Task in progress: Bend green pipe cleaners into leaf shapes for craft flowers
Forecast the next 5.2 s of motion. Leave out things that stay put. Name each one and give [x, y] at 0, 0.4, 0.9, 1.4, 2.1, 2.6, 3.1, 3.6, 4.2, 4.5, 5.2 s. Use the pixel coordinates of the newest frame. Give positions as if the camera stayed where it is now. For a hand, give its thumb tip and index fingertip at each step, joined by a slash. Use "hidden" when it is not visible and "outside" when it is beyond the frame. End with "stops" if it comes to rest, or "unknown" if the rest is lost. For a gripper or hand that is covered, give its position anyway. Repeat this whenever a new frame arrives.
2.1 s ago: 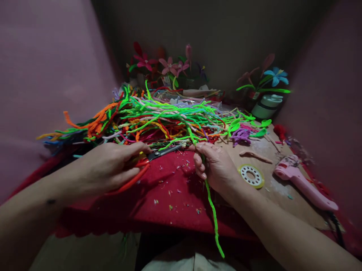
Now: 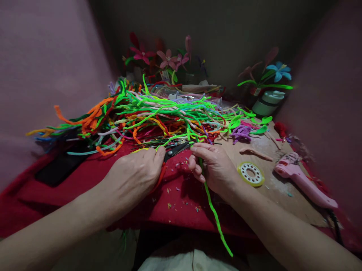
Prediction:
scissors with red and yellow handles: [167, 154] [166, 155] [167, 156] [155, 148] [173, 162] stops
green pipe cleaner: [208, 194] [208, 195] [208, 196] [209, 197] [207, 183] [192, 188] [196, 148] [207, 139] [209, 143] [219, 137] [223, 141]
left hand: [152, 163]/[160, 157] [152, 163]/[154, 168] [155, 164]/[156, 167] [142, 153]/[146, 156] [208, 159]/[206, 165] [209, 166]/[200, 171] [196, 155]/[190, 159] [195, 157]/[189, 160] [194, 157]/[185, 163] [187, 157]/[179, 163] [192, 163]/[181, 168]
right hand: [192, 149]/[194, 154] [191, 149]/[193, 152] [189, 153]/[193, 159] [194, 144]/[185, 144] [208, 133]/[206, 131] [215, 128]/[213, 128] [212, 125]/[209, 127] [221, 121]/[219, 124] [233, 118]/[235, 117] [248, 111]/[251, 111] [256, 110]/[267, 107]

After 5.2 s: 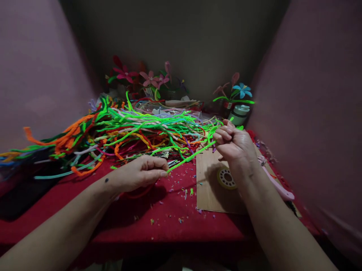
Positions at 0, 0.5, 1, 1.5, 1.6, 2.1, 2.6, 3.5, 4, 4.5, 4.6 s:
green pipe cleaner: [199, 152] [199, 151] [193, 139] [190, 135] [187, 133] [171, 147] [176, 153] [174, 147] [174, 149] [167, 150] [166, 150]
left hand: [172, 175]/[162, 181] [165, 177]/[155, 183] [153, 150]/[151, 155] [152, 147]/[149, 153] [150, 145]/[149, 148] [166, 149]/[170, 144] [177, 157]/[175, 158] [181, 149]/[180, 150] [177, 148]/[174, 145] [168, 145]/[164, 150] [167, 144]/[164, 150]
right hand: [224, 123]/[231, 122] [227, 120]/[230, 118] [227, 118]/[227, 115] [202, 131]/[200, 122] [197, 133]/[196, 128] [182, 144]/[179, 142] [171, 154]/[175, 162] [177, 160]/[175, 165] [179, 158]/[182, 155] [174, 164]/[178, 157] [170, 165]/[173, 158]

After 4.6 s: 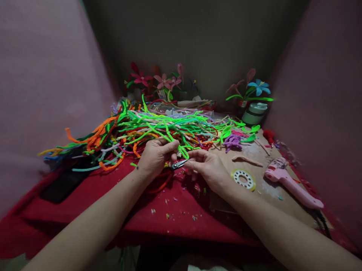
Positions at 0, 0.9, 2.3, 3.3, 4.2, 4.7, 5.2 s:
green pipe cleaner: [180, 149] [182, 150] [187, 157] [180, 156] [187, 155] [188, 154] [188, 158]
left hand: [181, 143]/[178, 149] [189, 151]/[184, 161] [193, 154]/[182, 163] [187, 167]/[177, 172] [189, 162]/[186, 168] [186, 158]/[185, 157] [186, 158]/[185, 161]
right hand: [184, 164]/[186, 157] [187, 162]/[188, 172] [188, 163]/[188, 164] [188, 168]/[186, 174] [191, 168]/[189, 173] [188, 160]/[189, 169] [189, 163]/[188, 171]

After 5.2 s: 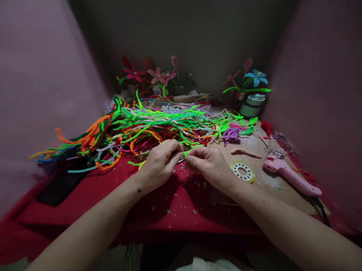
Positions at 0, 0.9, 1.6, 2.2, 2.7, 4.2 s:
green pipe cleaner: [186, 153] [185, 154] [186, 163] [187, 165] [185, 164] [196, 150]
left hand: [183, 153]/[183, 157] [184, 152]/[184, 155] [184, 153]/[181, 154] [185, 150]/[182, 158] [184, 148]/[179, 157] [193, 154]/[191, 162]
right hand: [187, 158]/[186, 167] [186, 155]/[185, 165] [179, 160]/[182, 167] [180, 163]/[181, 169] [185, 156]/[181, 164] [193, 147]/[197, 151]

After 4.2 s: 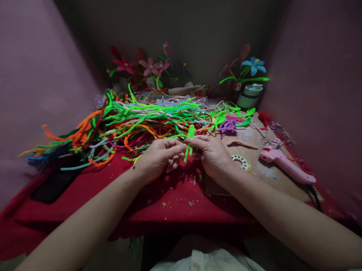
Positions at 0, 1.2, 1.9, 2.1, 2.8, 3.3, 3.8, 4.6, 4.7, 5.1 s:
green pipe cleaner: [189, 142] [186, 141] [183, 142] [183, 144] [183, 144] [185, 146] [183, 146] [185, 147] stops
left hand: [187, 147]/[185, 155] [181, 155]/[191, 157] [180, 152]/[183, 151] [178, 153]/[179, 156] [179, 156]/[184, 156] [185, 149]/[179, 154] [183, 149]/[177, 155] [183, 154]/[184, 143] [183, 156]/[184, 148] [181, 158]/[179, 160]
right hand: [186, 139]/[190, 144] [186, 145]/[187, 144] [185, 149]/[187, 156] [184, 150]/[178, 150] [187, 153]/[181, 154] [186, 151]/[188, 151] [184, 153]/[185, 152] [181, 146]/[187, 149] [181, 147]/[185, 151] [182, 146]/[189, 151]

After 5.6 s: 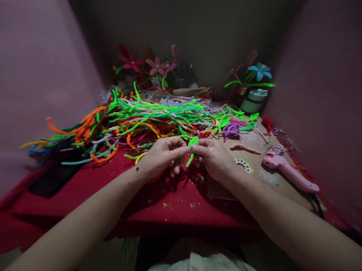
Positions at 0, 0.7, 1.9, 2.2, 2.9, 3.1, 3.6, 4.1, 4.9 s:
green pipe cleaner: [192, 149] [190, 149] [187, 140] [188, 141] [188, 146] [189, 145] [190, 152] [191, 157] [192, 152]
left hand: [193, 150]/[188, 153] [188, 152]/[187, 157] [186, 147]/[184, 149] [188, 149]/[184, 150] [189, 149]/[187, 147] [190, 151]/[188, 149] [192, 153]/[188, 154] [186, 156]/[184, 159] [192, 156]/[186, 163]
right hand: [188, 146]/[195, 152] [189, 153]/[194, 156] [191, 141]/[196, 143] [191, 144]/[195, 149] [187, 144]/[193, 149] [186, 145]/[194, 152] [192, 139]/[193, 146] [190, 142]/[190, 148] [190, 141]/[193, 147]

